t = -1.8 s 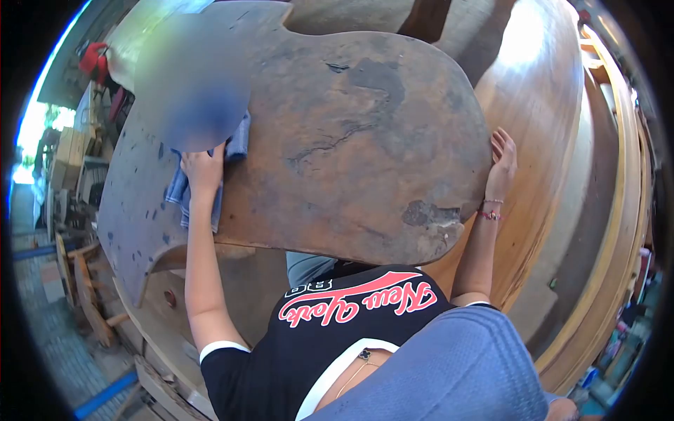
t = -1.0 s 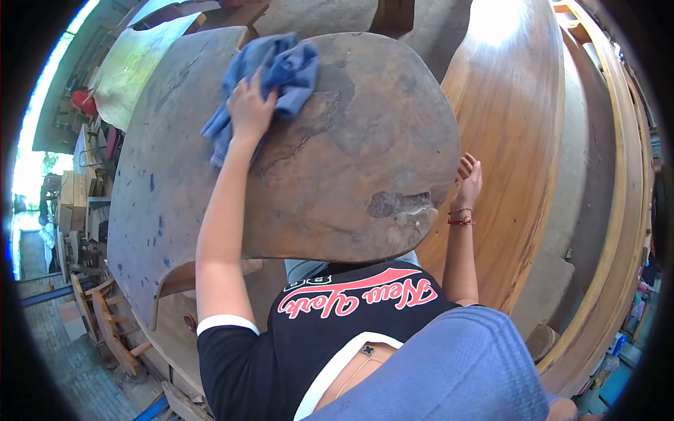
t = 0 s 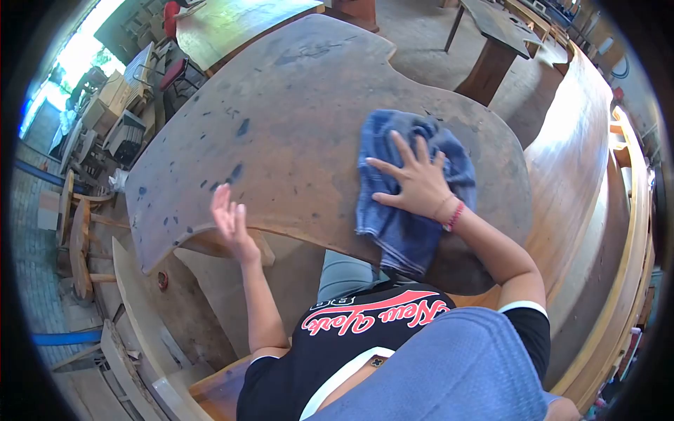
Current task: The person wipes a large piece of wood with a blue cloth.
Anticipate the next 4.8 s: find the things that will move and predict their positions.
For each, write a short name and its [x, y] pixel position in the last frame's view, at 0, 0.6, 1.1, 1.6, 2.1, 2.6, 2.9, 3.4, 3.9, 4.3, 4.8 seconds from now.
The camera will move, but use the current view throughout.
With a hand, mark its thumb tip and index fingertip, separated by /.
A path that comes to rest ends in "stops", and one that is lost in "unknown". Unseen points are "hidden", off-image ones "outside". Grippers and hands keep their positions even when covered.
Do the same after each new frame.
blue cloth: [414, 181] [478, 179] [432, 181] [385, 132] [357, 65] [247, 167] [347, 76] [265, 159] [497, 179] [514, 202] [475, 191]
left hand: [238, 205]/[219, 186] [218, 192]/[208, 185] [226, 192]/[214, 186] [227, 191]/[216, 183] [226, 191]/[216, 182] [212, 198]/[187, 199] [212, 196]/[192, 191] [206, 205]/[186, 198] [205, 202]/[195, 194] [216, 200]/[200, 197] [163, 220]/[147, 236]
right hand: [379, 199]/[373, 160] [471, 178]/[464, 158] [431, 207]/[409, 191] [376, 137]/[360, 124] [335, 58]/[337, 50] [242, 188]/[231, 186] [331, 69]/[328, 63] [249, 176]/[239, 173] [490, 171]/[484, 158] [516, 192]/[512, 176] [471, 190]/[460, 173]

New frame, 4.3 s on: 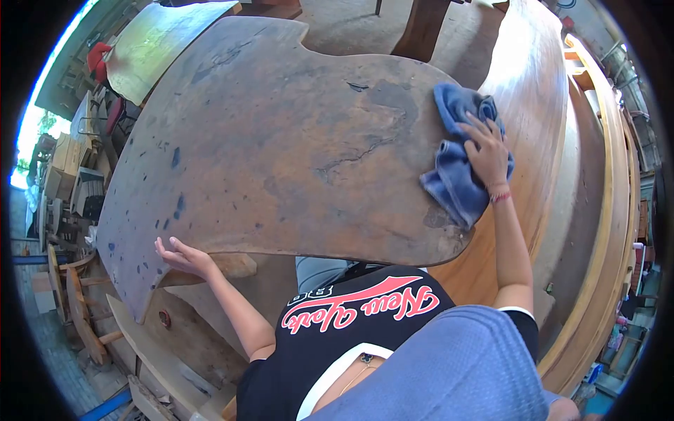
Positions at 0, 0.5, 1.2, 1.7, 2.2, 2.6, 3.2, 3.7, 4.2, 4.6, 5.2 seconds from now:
blue cloth: [469, 153] [419, 153] [276, 72] [162, 203] [202, 88] [144, 234] [436, 126] [417, 176] [317, 166] [269, 59] [207, 133]
left hand: [169, 237]/[156, 239] [134, 270]/[127, 289] [116, 298]/[118, 305] [114, 301]/[114, 300] [116, 304]/[115, 299] [115, 300]/[117, 298] [118, 295]/[119, 291] [123, 276]/[118, 291] [129, 322]/[137, 318] [132, 325]/[133, 317] [131, 329]/[131, 321]
right hand: [468, 142]/[461, 126] [414, 153]/[397, 139] [259, 70]/[253, 65] [158, 219]/[151, 222] [182, 92]/[183, 83] [141, 260]/[134, 255] [422, 115]/[421, 100] [417, 185]/[396, 168] [318, 189]/[292, 182] [245, 59]/[245, 48] [208, 134]/[188, 137]

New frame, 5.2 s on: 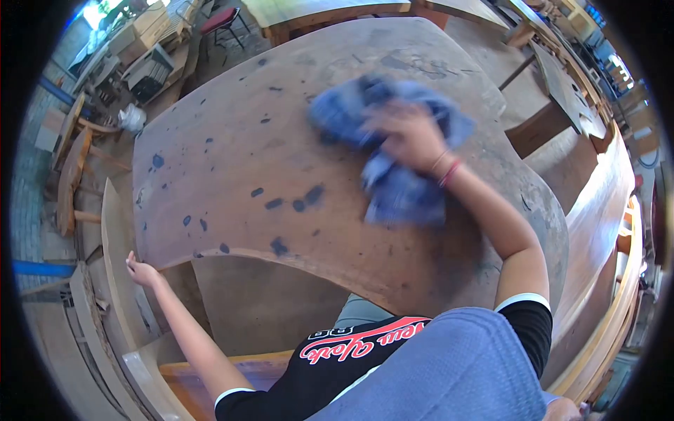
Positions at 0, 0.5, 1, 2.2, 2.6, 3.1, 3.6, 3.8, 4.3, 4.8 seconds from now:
blue cloth: [395, 142] [228, 128] [345, 137] [544, 304] [523, 298] [460, 221] [428, 105] [389, 140] [456, 99] [424, 234]
left hand: [126, 260]/[130, 250] [124, 260]/[129, 250] [127, 257]/[133, 246] [132, 251]/[139, 253] [134, 251]/[140, 255] [138, 250]/[142, 246] [135, 250]/[139, 244] [133, 244]/[137, 238] [130, 244]/[134, 237] [131, 249]/[135, 244]
right hand: [393, 143]/[370, 128] [202, 141]/[190, 122] [320, 131]/[309, 104] [547, 301]/[554, 280] [517, 303]/[517, 280] [442, 221]/[440, 192] [406, 85]/[413, 72] [357, 143]/[350, 116] [436, 76]/[447, 66] [398, 249]/[384, 220]

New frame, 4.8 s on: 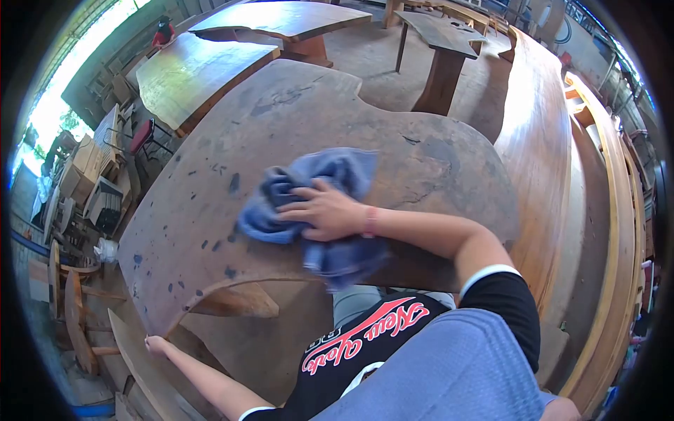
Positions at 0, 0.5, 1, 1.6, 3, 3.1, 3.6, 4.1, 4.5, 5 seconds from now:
blue cloth: [319, 210] [473, 213] [475, 172] [432, 165] [372, 169] [364, 199] [396, 193] [325, 217] [398, 208] [323, 212]
left hand: [144, 340]/[147, 337] [177, 337]/[185, 345] [244, 265]/[248, 255] [257, 257]/[255, 257] [265, 275]/[229, 288] [313, 251]/[261, 240] [422, 195]/[413, 164] [327, 222]/[315, 199] [417, 223]/[420, 198] [327, 212]/[324, 189]
right hand: [307, 232]/[281, 216] [460, 216]/[449, 190] [466, 171]/[457, 149] [420, 168]/[404, 149] [348, 164]/[345, 138] [338, 201]/[330, 170] [499, 179]/[492, 166] [506, 179]/[503, 169] [520, 178]/[517, 170] [527, 181]/[521, 170]

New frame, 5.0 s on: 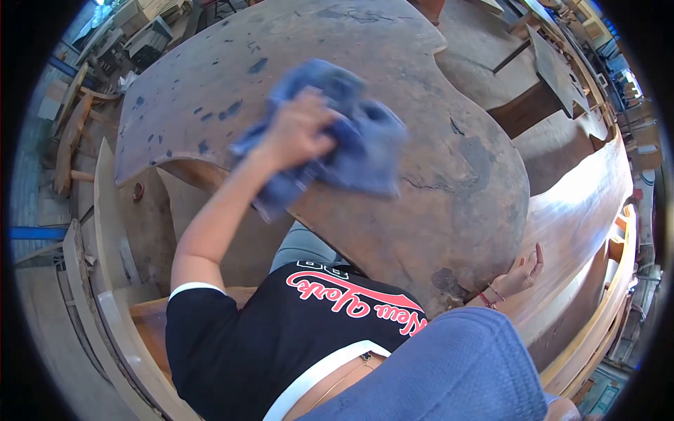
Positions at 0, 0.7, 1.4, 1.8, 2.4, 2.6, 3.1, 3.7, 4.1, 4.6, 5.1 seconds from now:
blue cloth: [321, 137] [434, 243] [366, 109] [427, 238] [199, 110] [323, 137] [147, 140] [387, 113] [293, 59] [441, 153] [344, 89]
left hand: [325, 140]/[337, 116] [435, 285]/[457, 275] [386, 102]/[391, 82] [426, 273]/[451, 261] [211, 92]/[199, 83] [338, 152]/[345, 129] [148, 125]/[137, 124] [401, 124]/[411, 109] [309, 46]/[301, 35] [453, 174]/[465, 156] [356, 87]/[356, 71]
right hand: [536, 257]/[538, 243] [537, 258]/[539, 245] [534, 255]/[536, 240] [537, 260]/[540, 249] [540, 259]/[541, 248] [538, 262]/[540, 250] [536, 252]/[536, 241] [540, 261]/[539, 249] [538, 263]/[539, 252] [538, 264]/[541, 254] [535, 271]/[538, 264]

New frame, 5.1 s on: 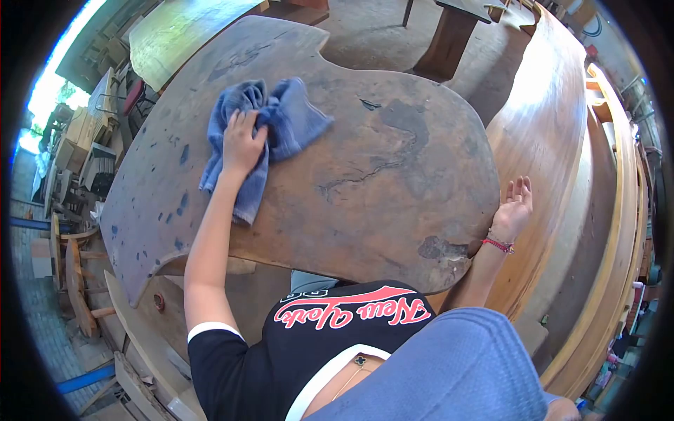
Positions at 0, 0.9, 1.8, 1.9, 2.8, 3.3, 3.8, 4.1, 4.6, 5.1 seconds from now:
blue cloth: [256, 135] [426, 133] [220, 98] [254, 83] [142, 215] [353, 201] [373, 222] [311, 229] [445, 144] [359, 203]
left hand: [264, 127]/[257, 113] [443, 144]/[446, 123] [230, 81]/[221, 74] [272, 71]/[264, 60] [138, 204]/[128, 203] [367, 213]/[375, 191] [301, 202]/[298, 168] [198, 236]/[191, 218] [186, 221]/[189, 210] [197, 216]/[196, 210]
right hand: [525, 186]/[525, 178] [499, 203]/[499, 195] [501, 201]/[495, 193] [501, 202]/[500, 197] [483, 202]/[487, 192] [488, 195]/[491, 186] [373, 229]/[376, 179] [300, 263]/[283, 228] [436, 136]/[444, 115] [359, 220]/[350, 198]

